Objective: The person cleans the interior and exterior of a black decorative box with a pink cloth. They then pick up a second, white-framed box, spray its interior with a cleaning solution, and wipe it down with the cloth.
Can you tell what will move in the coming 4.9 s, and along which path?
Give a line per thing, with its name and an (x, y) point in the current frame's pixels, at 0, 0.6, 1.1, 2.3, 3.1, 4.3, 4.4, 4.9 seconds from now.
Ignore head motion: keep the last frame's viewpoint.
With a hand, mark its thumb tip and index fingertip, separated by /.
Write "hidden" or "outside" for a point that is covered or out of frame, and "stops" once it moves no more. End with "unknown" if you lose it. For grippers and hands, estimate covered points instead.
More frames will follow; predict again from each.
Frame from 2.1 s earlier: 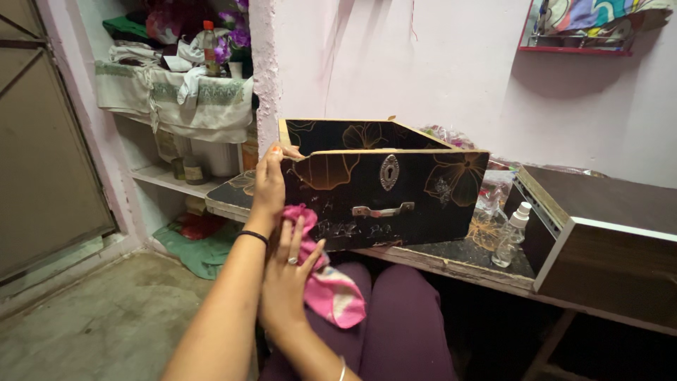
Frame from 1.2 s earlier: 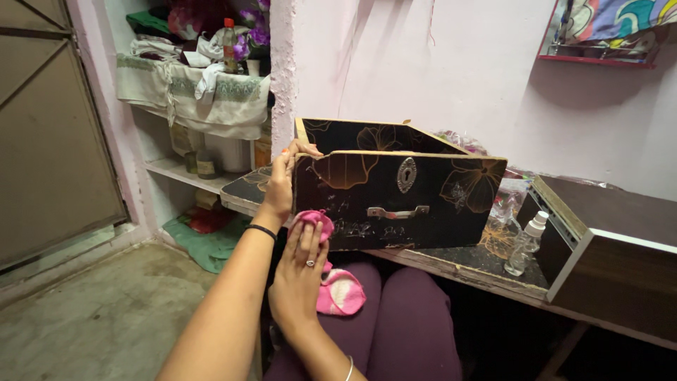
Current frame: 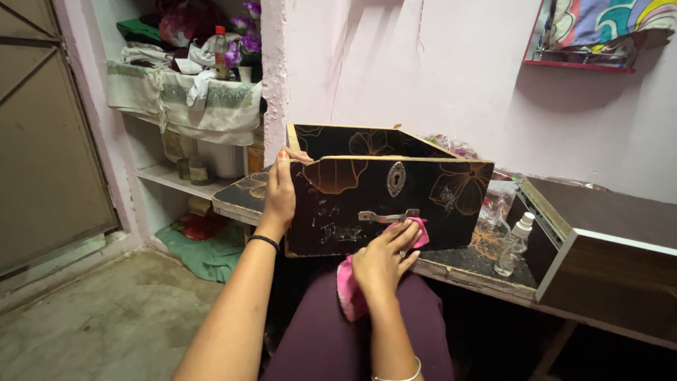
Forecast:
pink and white cloth: (372, 259) (331, 278) (349, 267) (380, 257) (391, 268) (385, 258) (384, 258) (426, 262)
right hand: (367, 247)/(411, 221) (292, 285)/(319, 236) (334, 260)/(376, 226) (343, 266)/(382, 232) (376, 254)/(419, 229) (357, 254)/(395, 226) (354, 256)/(392, 227) (443, 234)/(476, 206)

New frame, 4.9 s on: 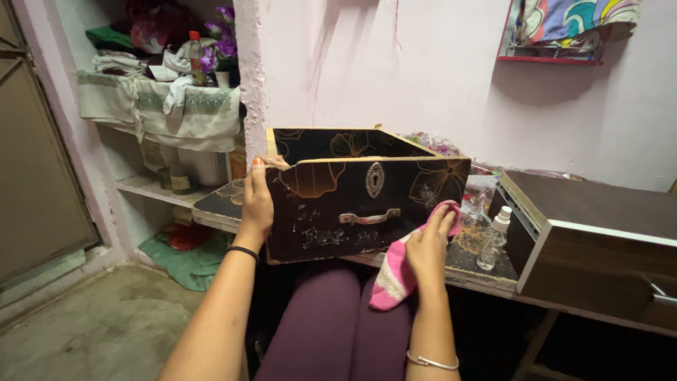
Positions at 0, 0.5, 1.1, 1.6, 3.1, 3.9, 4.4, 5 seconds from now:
pink and white cloth: (405, 259) (385, 248) (379, 272) (397, 267) (388, 230) (397, 244) (399, 231) (397, 240)
left hand: (256, 162)/(280, 167) (255, 162)/(281, 168) (257, 162)/(283, 168) (257, 163)/(280, 169) (257, 162)/(282, 167) (257, 163)/(280, 168) (260, 166)/(286, 171) (310, 136)/(308, 153)
right hand: (420, 231)/(451, 201) (385, 231)/(406, 196) (390, 248)/(419, 229) (413, 238)/(448, 218) (363, 244)/(383, 197) (403, 228)/(413, 186) (393, 234)/(397, 186) (388, 238)/(405, 194)

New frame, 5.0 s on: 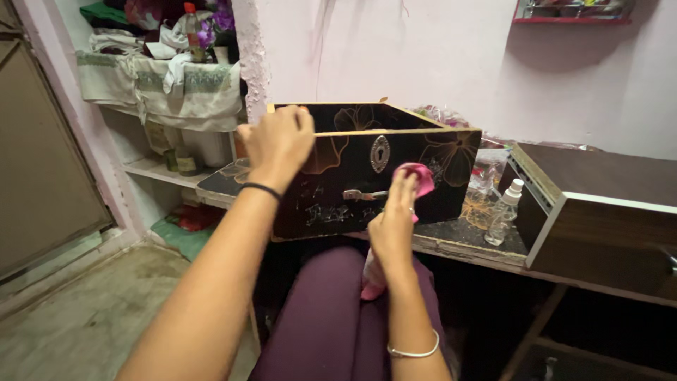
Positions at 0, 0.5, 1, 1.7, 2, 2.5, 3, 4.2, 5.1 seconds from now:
black floral drawer box: (370, 169) (371, 171) (361, 174) (350, 175) stops
pink and white cloth: (397, 217) (399, 198) (398, 194) (418, 214) (390, 192) (424, 209) (380, 194) (419, 215) (391, 242)
left hand: (302, 109)/(302, 127) (365, 121)/(351, 140) (351, 129)/(337, 146) (332, 129)/(320, 151) stops
right hand: (388, 214)/(405, 169) (383, 212)/(388, 160) (380, 213)/(385, 156) (416, 202)/(441, 153) (363, 209)/(367, 152) (417, 208)/(439, 158) (369, 205)/(365, 162) (416, 206)/(440, 161) (388, 223)/(438, 198)

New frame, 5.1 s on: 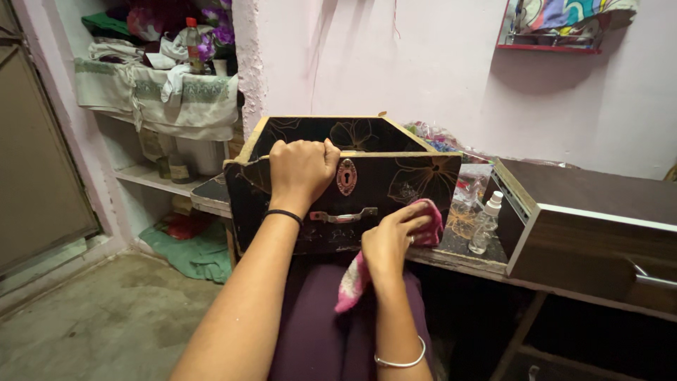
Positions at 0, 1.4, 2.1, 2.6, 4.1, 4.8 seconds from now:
pink and white cloth: (383, 249) (402, 209) (410, 213) (406, 200) (421, 219) (417, 217)
right hand: (380, 230)/(428, 207) (391, 213)/(407, 166) (400, 205)/(425, 168) (388, 216)/(397, 164) (412, 220)/(437, 173) (403, 218)/(428, 173)

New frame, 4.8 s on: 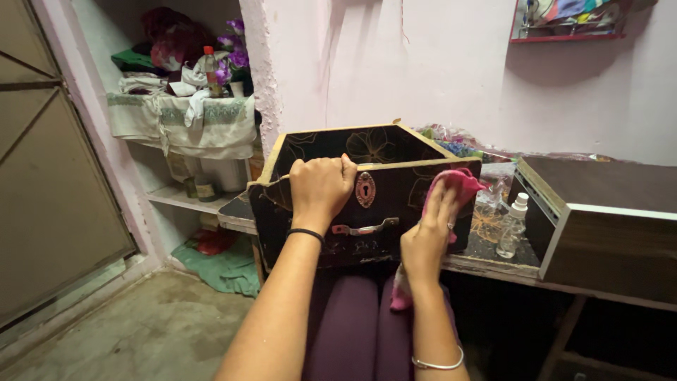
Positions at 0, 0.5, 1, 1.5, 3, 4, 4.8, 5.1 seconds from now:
pink and white cloth: (436, 222) (413, 202) (401, 209) (438, 215) (410, 207) (434, 217) (444, 227) (406, 219)
right hand: (422, 224)/(444, 178) (402, 228)/(393, 174) (384, 234)/(380, 178) (422, 229)/(433, 176) (394, 233)/(394, 179) (423, 228)/(430, 176) (439, 228)/(457, 176) (376, 235)/(395, 187)

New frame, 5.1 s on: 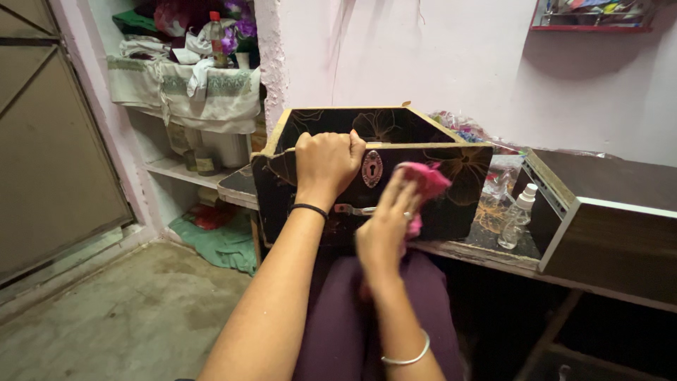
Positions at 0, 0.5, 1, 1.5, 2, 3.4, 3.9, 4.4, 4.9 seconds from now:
pink and white cloth: (413, 203) (439, 227) (414, 219) (401, 222) (428, 237) (428, 240) (423, 201) (421, 252) (442, 239)
right hand: (380, 218)/(404, 170) (418, 219)/(464, 182) (377, 228)/(418, 184) (367, 229)/(406, 185) (418, 221)/(466, 184) (412, 227)/(463, 187) (396, 219)/(421, 167) (440, 222)/(489, 192) (464, 205)/(505, 174)

